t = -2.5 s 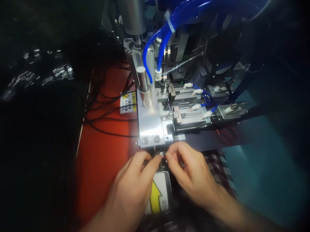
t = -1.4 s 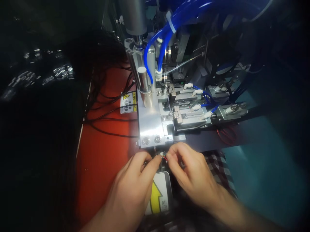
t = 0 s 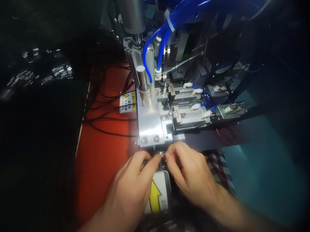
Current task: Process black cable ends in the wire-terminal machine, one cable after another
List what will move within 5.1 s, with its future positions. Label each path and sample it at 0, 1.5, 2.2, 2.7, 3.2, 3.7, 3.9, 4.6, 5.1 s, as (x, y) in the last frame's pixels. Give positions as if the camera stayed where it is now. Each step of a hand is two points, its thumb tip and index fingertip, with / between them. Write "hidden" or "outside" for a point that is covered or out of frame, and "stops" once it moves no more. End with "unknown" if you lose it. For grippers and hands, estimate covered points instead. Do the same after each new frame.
right hand: (170, 154)/(170, 162) (172, 156)/(169, 162) (167, 153)/(168, 158) (167, 154)/(169, 161) (169, 149)/(170, 155) (166, 154)/(167, 158) stops

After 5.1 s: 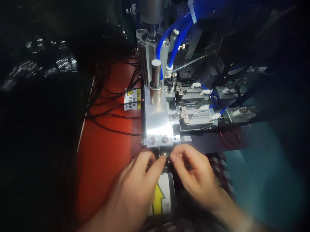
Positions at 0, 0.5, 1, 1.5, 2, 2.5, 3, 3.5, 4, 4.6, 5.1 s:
black cable with stripped end: (168, 157) (167, 156) (167, 157) (167, 156) (167, 156) (167, 157) (166, 156) (165, 157) (165, 157) (139, 175) (134, 163)
left hand: (154, 167)/(162, 160) (155, 167)/(164, 159) (154, 168)/(164, 159) (153, 168)/(164, 159) (153, 169)/(163, 160) (152, 168)/(162, 160) (150, 168)/(163, 158) (150, 170)/(163, 162) (154, 167)/(162, 160) (109, 196)/(122, 183) (104, 184)/(124, 158)
right hand: (175, 156)/(174, 162) (175, 157)/(174, 162) (172, 152)/(173, 160) (174, 153)/(175, 162) (174, 154)/(176, 165) (175, 153)/(174, 157) (170, 151)/(172, 159) (168, 150)/(172, 163) (171, 151)/(173, 162) (169, 154)/(174, 163) (168, 156)/(176, 165)

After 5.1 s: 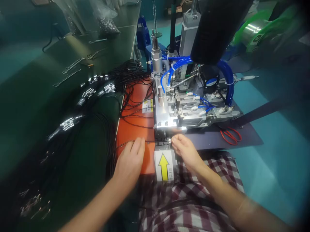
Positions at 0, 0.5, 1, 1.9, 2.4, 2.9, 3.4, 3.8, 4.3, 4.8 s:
black cable with stripped end: (149, 141) (146, 144) (142, 146) (142, 130) (137, 136) (117, 170) (110, 157) hidden hidden hidden
black cable with stripped end: hidden hidden hidden hidden hidden hidden hidden hidden (109, 165) (128, 143)
small bundle of black cables: (110, 151) (110, 151) (110, 151) (110, 151) (110, 151) (110, 151) (110, 151) (106, 161) (88, 167) (109, 146)
left hand: (133, 151)/(143, 140) (134, 152)/(145, 142) (134, 153)/(145, 143) (144, 136)/(145, 128) (136, 147)/(146, 136) (122, 128)/(120, 125) (112, 133)/(105, 131) (112, 161)/(103, 161) (92, 153)/(89, 150) (142, 172)/(140, 158)
right hand: (170, 137)/(175, 144) (175, 142)/(178, 148) (200, 173)/(206, 179) (183, 196)/(191, 199) (133, 214)/(130, 211) outside outside/(118, 231) (104, 187)/(111, 187) (112, 186)/(113, 192) (176, 193)/(164, 190)

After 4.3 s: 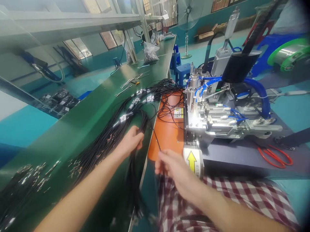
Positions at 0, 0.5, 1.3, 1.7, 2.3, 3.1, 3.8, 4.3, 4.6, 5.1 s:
black cable with stripped end: (158, 142) (167, 133) (160, 125) (162, 124) (162, 125) stops
small bundle of black cables: (137, 147) (147, 138) stops
left hand: (144, 136)/(142, 134) (175, 156)/(174, 147) (197, 145)/(198, 148) (200, 144)/(198, 150) (199, 146)/(196, 150) (199, 145)/(197, 149) (201, 149)/(198, 153) (199, 146)/(196, 150) stops
right hand: (159, 155)/(159, 159) (204, 177)/(193, 174) (207, 144)/(205, 147) (200, 143)/(200, 147) (201, 144)/(203, 147) (201, 143)/(202, 149) (200, 144)/(202, 150) stops

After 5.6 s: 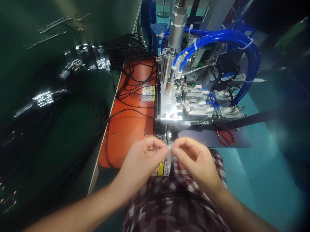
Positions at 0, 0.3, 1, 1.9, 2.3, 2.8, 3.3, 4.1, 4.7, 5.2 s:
black cable with stripped end: (109, 119) (109, 120) (109, 118) (110, 118) (110, 118) (111, 118) (115, 116) stops
left hand: (171, 148)/(165, 155) (169, 148)/(166, 155) (169, 147)/(166, 154) (168, 147)/(165, 155) (168, 147)/(165, 155) (169, 147)/(166, 155) (171, 145)/(168, 145) (173, 139)/(169, 146) (172, 141)/(171, 145) (161, 139)/(169, 137)
right hand: (172, 148)/(174, 153) (171, 148)/(174, 155) (176, 142)/(172, 149) (169, 149)/(173, 154) (169, 149)/(173, 154) (170, 147)/(172, 153) (174, 139)/(177, 146) (174, 138)/(175, 142) (173, 138)/(175, 144) (173, 133)/(176, 139)

